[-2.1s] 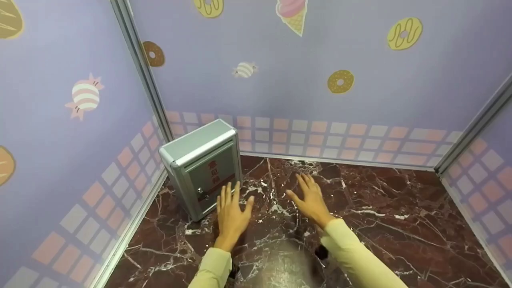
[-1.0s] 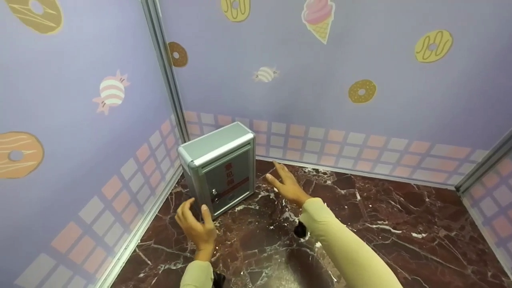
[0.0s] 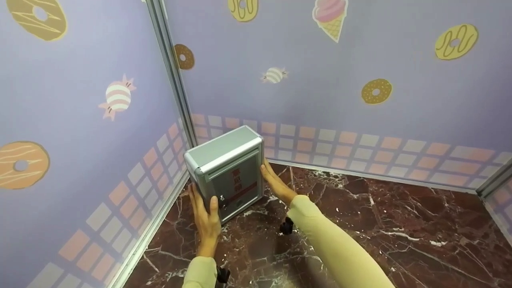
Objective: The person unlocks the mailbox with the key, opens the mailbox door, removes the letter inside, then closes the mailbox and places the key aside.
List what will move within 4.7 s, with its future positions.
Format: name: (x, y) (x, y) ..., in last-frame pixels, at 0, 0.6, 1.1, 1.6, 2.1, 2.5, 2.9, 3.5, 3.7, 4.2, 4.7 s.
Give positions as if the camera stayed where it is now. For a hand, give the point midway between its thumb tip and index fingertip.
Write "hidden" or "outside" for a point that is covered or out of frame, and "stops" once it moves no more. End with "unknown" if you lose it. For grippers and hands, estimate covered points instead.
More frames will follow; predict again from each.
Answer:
silver metal mailbox: (226, 173) (228, 174) (253, 174) (286, 180) (311, 188) (330, 193) (347, 198) (364, 202) stops
small metal key: (223, 199) (223, 199) (223, 199) (223, 199) (223, 199) (223, 199) (223, 199) (223, 199) (223, 199) (289, 206) (349, 212)
left hand: (201, 188) (201, 187) (224, 180) (254, 179) (276, 182) (291, 186) (308, 189) (322, 192) (319, 187) (348, 160) (352, 173)
right hand: (261, 159) (263, 161) (289, 168) (324, 183) (352, 199) (373, 206) (393, 213) (410, 218) (407, 217) (333, 217) (329, 216)

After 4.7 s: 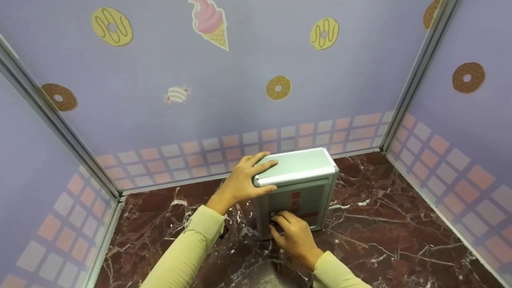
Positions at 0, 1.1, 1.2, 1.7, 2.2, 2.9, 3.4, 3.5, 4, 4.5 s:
small metal key: (274, 216) (273, 219) (272, 219) (273, 220) (276, 228) (284, 235) (287, 242) (288, 243) (295, 247) (303, 251)
right hand: (268, 219) (272, 217) (272, 217) (272, 218) (275, 226) (282, 233) (288, 239) (289, 240) (295, 246) (301, 248)

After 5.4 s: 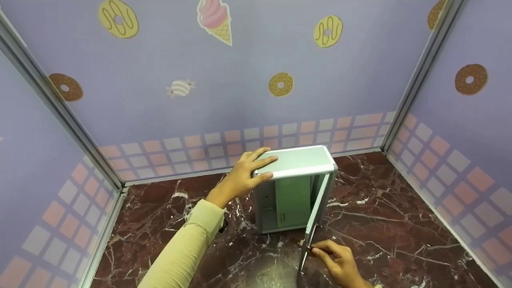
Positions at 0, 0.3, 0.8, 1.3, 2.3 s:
small metal key: (310, 248) (316, 250) (324, 251) (334, 251) hidden
right hand: (310, 247) (316, 248) (324, 248) (332, 248) (343, 248)

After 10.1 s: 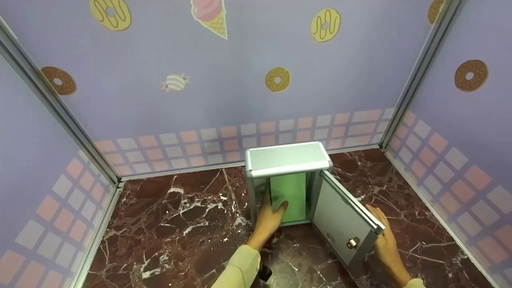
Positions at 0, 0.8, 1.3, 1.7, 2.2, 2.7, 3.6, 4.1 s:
green envelope: (289, 198) (292, 198) (293, 198) (294, 202) (294, 222) (302, 248) (302, 265) (298, 266)
left hand: (273, 188) (272, 193) (274, 196) (274, 201) (274, 212) (278, 231) (283, 257) (283, 260)
right hand: (365, 210) (366, 213) (366, 219) (364, 221) stops

